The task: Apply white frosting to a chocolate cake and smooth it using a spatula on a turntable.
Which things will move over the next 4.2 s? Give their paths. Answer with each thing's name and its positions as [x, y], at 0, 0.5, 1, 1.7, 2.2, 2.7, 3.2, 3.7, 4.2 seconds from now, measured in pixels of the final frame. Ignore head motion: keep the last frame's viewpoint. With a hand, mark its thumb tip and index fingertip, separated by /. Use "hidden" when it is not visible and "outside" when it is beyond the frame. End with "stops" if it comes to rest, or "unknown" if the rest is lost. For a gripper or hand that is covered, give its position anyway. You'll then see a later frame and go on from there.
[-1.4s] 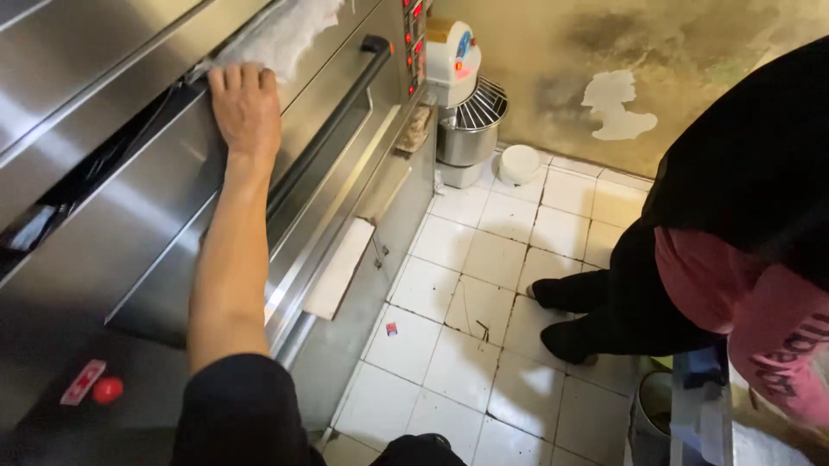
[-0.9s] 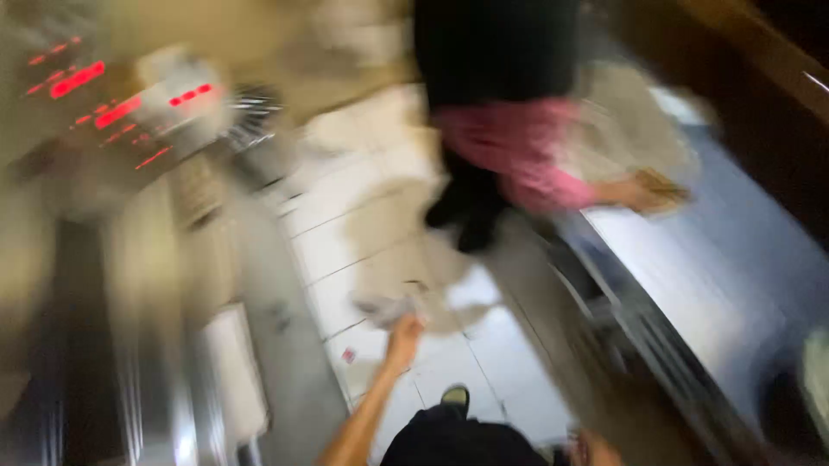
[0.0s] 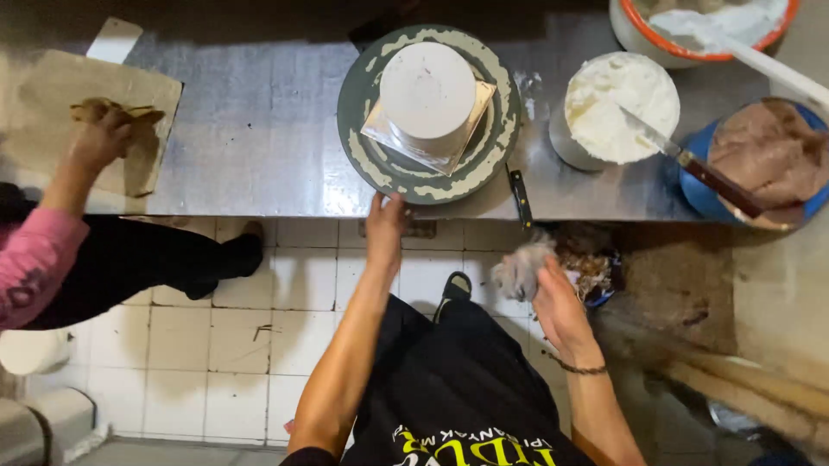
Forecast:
white wiping cloth: [521, 269] [488, 162] [456, 184] [440, 224] [450, 177] [463, 170] [441, 172] [458, 163] [424, 170]
worn green cake turntable: [429, 116] [437, 121] [438, 135] [436, 131] [436, 127] [430, 124] [436, 126] [421, 116] [430, 120]
white frosted cake on square board: [427, 95] [440, 107] [445, 124] [447, 123] [450, 122] [445, 117] [453, 122] [440, 106] [451, 111]
left hand: [396, 194]/[381, 190] [387, 171]/[357, 159] [411, 194]/[394, 194] [408, 207]/[410, 220] [408, 194]/[393, 190] [364, 156]/[360, 158] [409, 189]/[407, 193] [372, 141]/[368, 146] [418, 191]/[427, 202]
right hand: [526, 264]/[527, 245] [486, 160]/[486, 145] [452, 197]/[448, 168] [452, 188]/[444, 168] [447, 190]/[447, 166] [463, 186]/[459, 163] [439, 190]/[438, 160] [458, 174]/[455, 148] [424, 188]/[429, 156]

